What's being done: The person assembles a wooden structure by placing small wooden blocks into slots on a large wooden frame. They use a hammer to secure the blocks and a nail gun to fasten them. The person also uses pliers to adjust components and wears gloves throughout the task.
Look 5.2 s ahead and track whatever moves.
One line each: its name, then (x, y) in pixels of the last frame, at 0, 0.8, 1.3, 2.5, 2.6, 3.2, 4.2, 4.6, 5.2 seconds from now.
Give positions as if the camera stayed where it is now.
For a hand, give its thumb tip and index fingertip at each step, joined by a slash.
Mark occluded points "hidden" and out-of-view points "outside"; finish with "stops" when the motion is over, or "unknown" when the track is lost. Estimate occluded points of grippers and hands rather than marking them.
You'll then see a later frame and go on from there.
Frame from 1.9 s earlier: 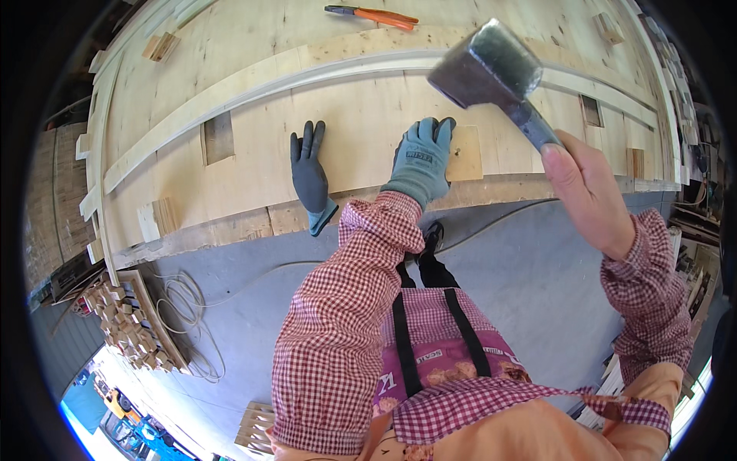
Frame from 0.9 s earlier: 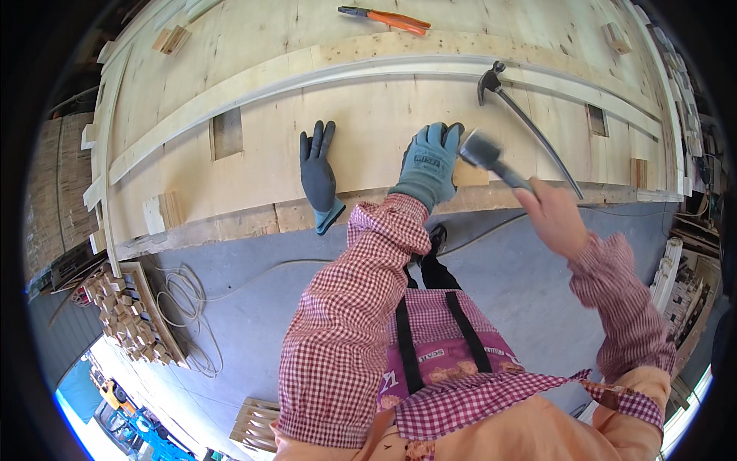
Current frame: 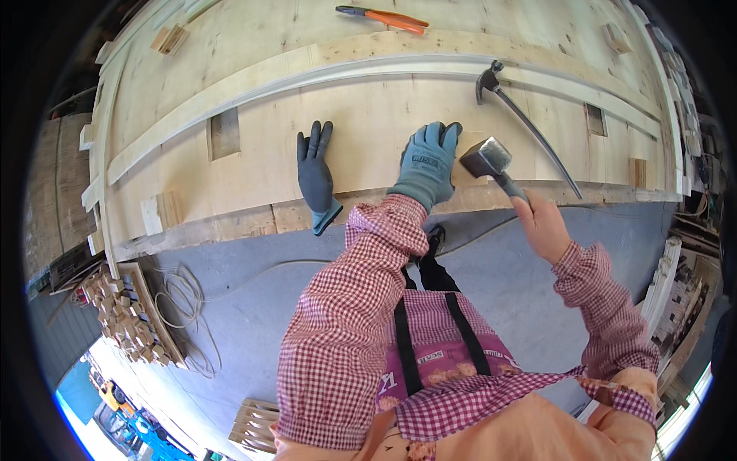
square-headed steel mallet: (495, 168) (512, 166) (497, 167) (594, 175) (582, 177) (491, 172) (508, 172) (497, 172) (517, 148)
left hand: (447, 176)/(453, 127) (447, 181)/(451, 130) (449, 182)/(455, 129) (454, 190)/(432, 126) (453, 190)/(432, 126) (454, 189)/(436, 125) (453, 190)/(437, 125) (456, 195)/(428, 118) (433, 162)/(420, 141)
right hand: (524, 202)/(531, 208) (529, 205)/(535, 213) (519, 201)/(526, 213) (549, 215)/(540, 220) (548, 215)/(539, 218) (522, 210)/(518, 215) (522, 203)/(523, 215) (517, 210)/(524, 214) (543, 202)/(541, 215)

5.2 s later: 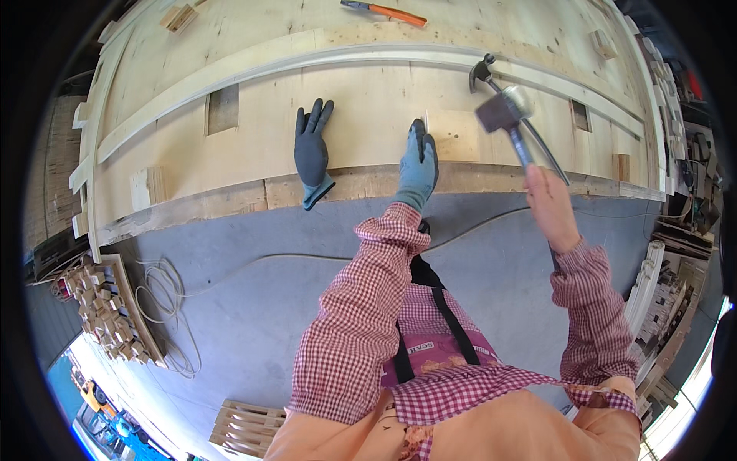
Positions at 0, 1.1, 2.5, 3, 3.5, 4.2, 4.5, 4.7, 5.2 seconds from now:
square-headed steel mallet: (511, 127) (550, 133) (498, 147) (521, 114) (547, 19) (543, 0) stops
claw hammer: (527, 123) (527, 123) (527, 123) (527, 123) (527, 123) (527, 123) (507, 95) (509, 102) (504, 128)
orange-handled pliers: (383, 10) (383, 10) (383, 10) (383, 10) (383, 10) (383, 10) (383, 10) (383, 10) (384, 32)
left hand: (428, 142)/(417, 123) (426, 141)/(415, 126) (317, 255)/(316, 240) (400, 151)/(375, 133) (416, 130)/(408, 137) (392, 130)/(401, 138) (398, 117)/(381, 109) (393, 37)/(384, 14) (372, 43)/(373, 35)
right hand: (536, 175)/(533, 192) (527, 180)/(523, 189) (485, 179)/(490, 192) (513, 169)/(508, 184) (560, 49)/(563, 50) (524, 36)/(521, 35) (535, 155)/(536, 146) (539, 159)/(542, 154) (526, 181)/(525, 192)

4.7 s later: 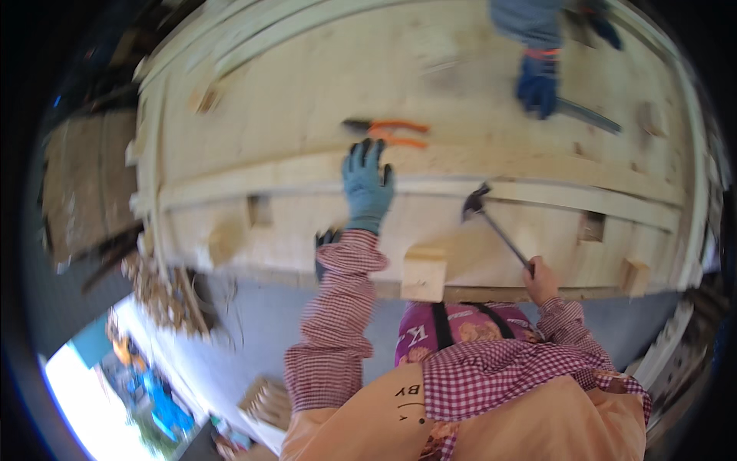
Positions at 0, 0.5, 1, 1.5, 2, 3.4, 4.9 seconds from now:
claw hammer: (497, 228) (481, 252) (542, 256) (585, 120) stops
orange-handled pliers: (383, 130) (393, 130) (369, 126) (435, 82) (570, 281) (699, 272) (623, 370)
left hand: (387, 169)/(378, 145) (382, 145)/(384, 132) (366, 126)/(362, 111) (427, 89)/(429, 73) (569, 278)/(570, 276) (700, 266)/(695, 264) (617, 370)/(622, 368)
right hand: (526, 271)/(531, 265) (492, 304)/(493, 308) (537, 315)/(534, 318) (644, 155)/(644, 153) (599, 360)/(596, 357) (712, 274)/(715, 270) (692, 285)/(693, 280)

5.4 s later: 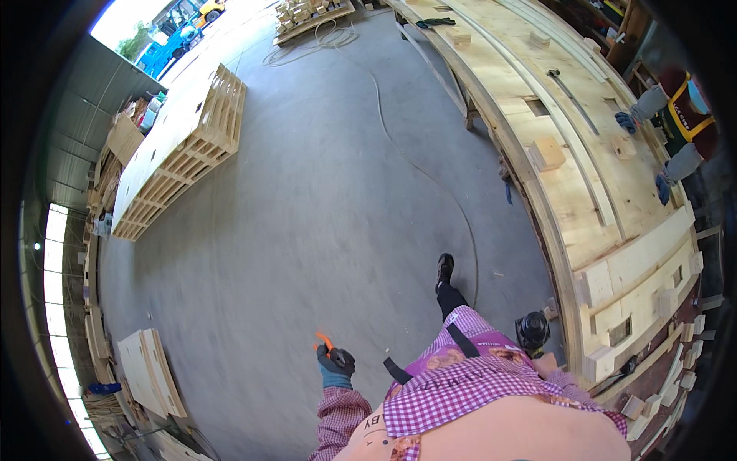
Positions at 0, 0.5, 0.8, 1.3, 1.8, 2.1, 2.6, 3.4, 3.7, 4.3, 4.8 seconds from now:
orange-handled pliers: (329, 349) (324, 284) (324, 221) (334, 119) (336, 108) (339, 105) (344, 97) (353, 79) (374, 66) (442, 84) (514, 131)
olive-green coil nail gun: (533, 335) (508, 153) (494, 66) (479, 14) (473, 10) (474, 0) (478, 3) (478, 10) (479, 44) (424, 204) (438, 296)
left hand: (317, 345)/(330, 361) (317, 279)/(328, 292) (314, 217)/(321, 220) (329, 116)/(329, 122) (333, 106)/(333, 109) (333, 102)/(333, 106) (341, 93)/(341, 98) (352, 74)/(350, 79) (376, 63)/(370, 66) (449, 81)/(439, 83) (526, 129)/(523, 134)
right hand: (532, 363)/(537, 362) (518, 187)/(515, 181) (508, 95)/(509, 97) (493, 34)/(494, 36) (485, 27)/(487, 29) (488, 15)/(490, 17) (493, 22)/(495, 25) (493, 39)/(495, 43) (474, 89)/(481, 96) (373, 226)/(385, 238) (385, 289)/(390, 294)

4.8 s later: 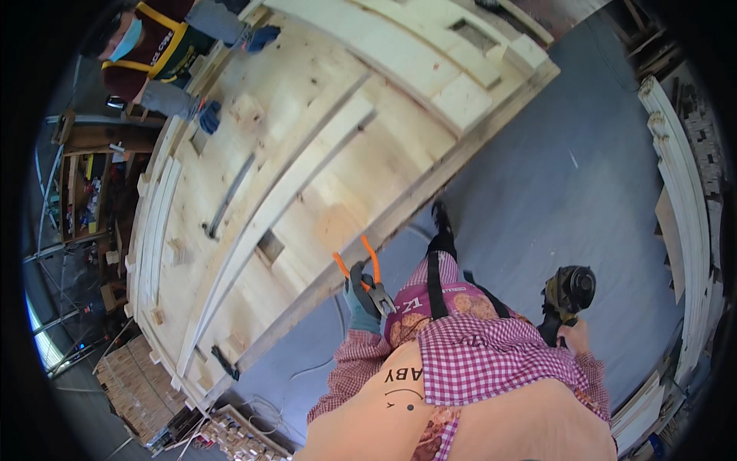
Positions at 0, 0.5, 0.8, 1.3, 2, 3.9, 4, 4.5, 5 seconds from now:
orange-handled pliers: (367, 280) (389, 257) (437, 297) (403, 272) (402, 222) (516, 72) (526, 65) (518, 34) outside
olive-green coil nail gun: (567, 302) (577, 177) (557, 125) (502, 136) (531, 120) (542, 13) stops
left hand: (359, 269)/(362, 267) (379, 250)/(380, 251) (424, 295)/(427, 295) (420, 268)/(388, 270) (409, 224)/(393, 218) (507, 71)/(501, 76) (516, 63)/(512, 68) (524, 62)/(511, 65) (524, 105)/(523, 111)
right hand: (561, 330)/(560, 321) (599, 215)/(587, 201) (588, 148)/(564, 127) (544, 146)/(519, 140) (570, 146)/(564, 143) (539, 43)/(536, 48) (538, 57)/(535, 70) (523, 35)/(522, 39) (507, 47)/(510, 52)

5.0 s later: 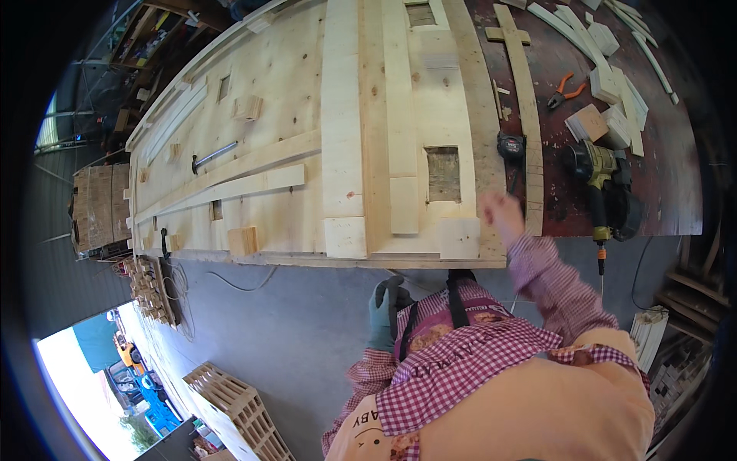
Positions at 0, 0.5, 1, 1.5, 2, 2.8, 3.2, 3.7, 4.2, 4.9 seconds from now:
blue and gray work glove: (165, 242) (165, 242) (165, 242) (165, 242) (165, 242) (168, 242) (149, 267) (151, 270) (141, 254) (151, 264)
left hand: (394, 283)/(400, 280) (333, 326)/(349, 333) (290, 377)/(303, 376) (244, 347)/(246, 345) (200, 300)/(195, 298) (179, 256)/(177, 254) (159, 265)/(162, 264) (162, 275)/(164, 274) (153, 276)/(150, 273) (159, 279)/(155, 277)
right hand: (487, 196)/(483, 204) (379, 290)/(394, 304) (305, 351)/(310, 350) (244, 313)/(255, 311) (215, 263)/(218, 265) (191, 269)/(193, 269) (169, 270)/(173, 264) (172, 279)/(174, 276) (146, 251)/(146, 246) (158, 260)/(158, 256)

